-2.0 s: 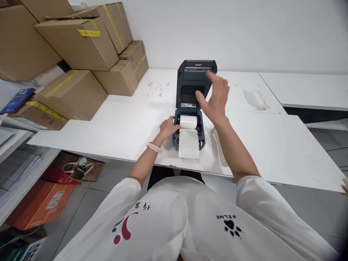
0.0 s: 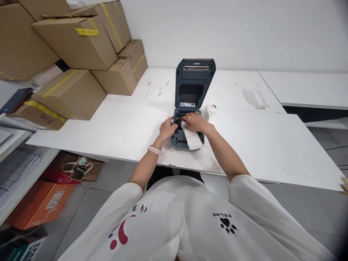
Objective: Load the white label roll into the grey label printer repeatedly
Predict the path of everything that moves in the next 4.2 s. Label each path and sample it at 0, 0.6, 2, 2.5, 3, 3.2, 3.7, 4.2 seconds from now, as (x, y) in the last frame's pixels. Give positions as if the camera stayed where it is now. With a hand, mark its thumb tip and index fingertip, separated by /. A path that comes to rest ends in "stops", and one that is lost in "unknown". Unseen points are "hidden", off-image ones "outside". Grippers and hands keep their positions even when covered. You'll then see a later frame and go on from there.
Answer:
grey label printer: (190, 109) (189, 109) (188, 124) (187, 124) (188, 124) (187, 123) (189, 116) (190, 108)
left hand: (175, 125)/(176, 118) (180, 124)/(171, 114) (179, 128)/(168, 121) (178, 141)/(169, 135) (189, 150)/(185, 158) (178, 142)/(180, 158) (180, 124)/(175, 116) (175, 127)/(173, 111)
right hand: (186, 124)/(181, 119) (183, 143)/(177, 137) (197, 131)/(192, 125) (198, 132)/(193, 126) (193, 133)/(188, 131) (190, 139)/(189, 131) (211, 74)/(213, 51) (184, 124)/(182, 123)

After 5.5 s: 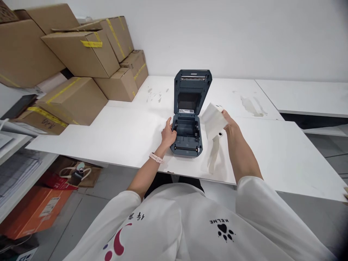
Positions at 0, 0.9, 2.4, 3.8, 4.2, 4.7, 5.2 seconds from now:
grey label printer: (188, 117) (188, 116) (187, 131) (186, 133) (188, 129) (188, 116) (188, 114)
large white label roll: (217, 115) (186, 127) stops
right hand: (210, 111)/(209, 108) (182, 147)/(180, 139) (195, 141)/(206, 128) (195, 142)/(204, 129) (205, 142)/(207, 128) (197, 89)/(209, 69) (183, 134)/(175, 117)

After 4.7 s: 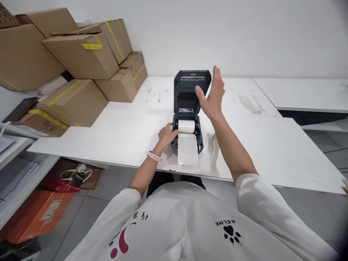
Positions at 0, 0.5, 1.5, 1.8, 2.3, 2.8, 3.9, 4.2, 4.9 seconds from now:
grey label printer: (188, 115) (188, 113) (188, 115) (188, 116) (188, 115) (188, 115) (187, 129) stops
large white label roll: (186, 126) (184, 127) (212, 116) stops
small white label roll: (218, 133) (218, 133) (218, 133) (221, 127) (183, 130) (185, 132) hidden hidden hidden
right hand: (197, 88)/(207, 69) (183, 133)/(175, 116) (220, 125)/(220, 113) (218, 131)/(213, 124) (185, 131)/(179, 127) (186, 147)/(184, 141) (202, 127)/(196, 124) (195, 134)/(205, 124) (192, 133)/(204, 121)

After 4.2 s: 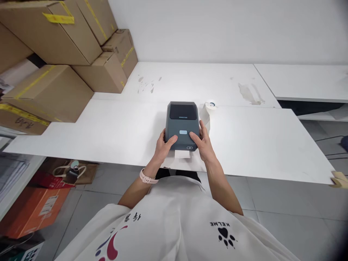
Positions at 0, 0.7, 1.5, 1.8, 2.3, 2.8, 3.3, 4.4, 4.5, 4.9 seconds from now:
grey label printer: (182, 125) (182, 125) (182, 120) (183, 107) stops
large white label roll: (209, 108) (209, 108) (209, 108) (209, 108) (209, 108) (209, 108) (210, 103) (181, 120) stops
small white label roll: hidden hidden (181, 125) (181, 125) (178, 126) (218, 123) stops
left hand: (177, 133)/(171, 126) (184, 153)/(179, 161) (160, 127)/(162, 127) (175, 124)/(169, 111) (169, 127)/(166, 110) (169, 126)/(167, 109) (169, 127)/(165, 110) (171, 123)/(165, 112) stops
right hand: (190, 131)/(202, 118) (187, 129)/(201, 115) (203, 115)/(208, 100) (200, 74)/(205, 62) (181, 128)/(172, 126) (216, 127)/(216, 121) (207, 107)/(208, 100) (177, 143)/(176, 132) stops

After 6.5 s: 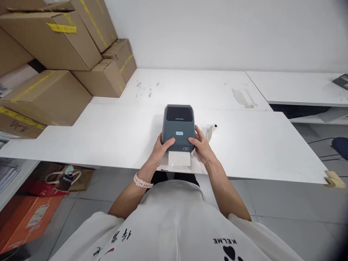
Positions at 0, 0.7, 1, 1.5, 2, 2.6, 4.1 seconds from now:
grey label printer: (179, 128) (179, 128) (179, 128) (178, 128) (179, 129) (180, 110) (179, 110)
left hand: (175, 137)/(168, 130) (175, 156)/(172, 160) (177, 156)/(171, 163) (158, 138)/(162, 132) (163, 141)/(162, 129) (168, 128)/(165, 118) (166, 129)/(166, 120)
right hand: (188, 137)/(195, 123) (186, 138)/(195, 124) (182, 134)/(195, 120) (190, 138)/(196, 124) (197, 142)/(197, 129) (189, 91)/(201, 66) (214, 133)/(213, 124)

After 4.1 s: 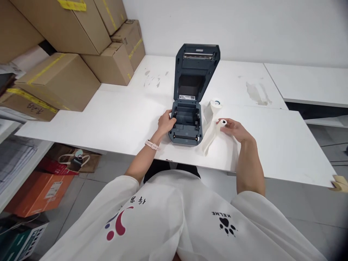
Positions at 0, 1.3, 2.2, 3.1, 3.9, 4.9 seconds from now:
grey label printer: (188, 102) (188, 102) (189, 103) (188, 119) (187, 119) (190, 101)
small white label roll: (222, 123) (183, 121) (185, 121) hidden hidden (185, 118)
left hand: (173, 120)/(173, 112) (179, 118)/(174, 112) (183, 136)/(170, 120) (180, 129)/(175, 122) (183, 146)/(177, 155) (174, 120)/(175, 110)
right hand: (222, 128)/(221, 118) (181, 136)/(179, 132) (229, 38)/(213, 43) (194, 129)/(202, 117) (189, 124)/(204, 107) (187, 114)/(182, 112)

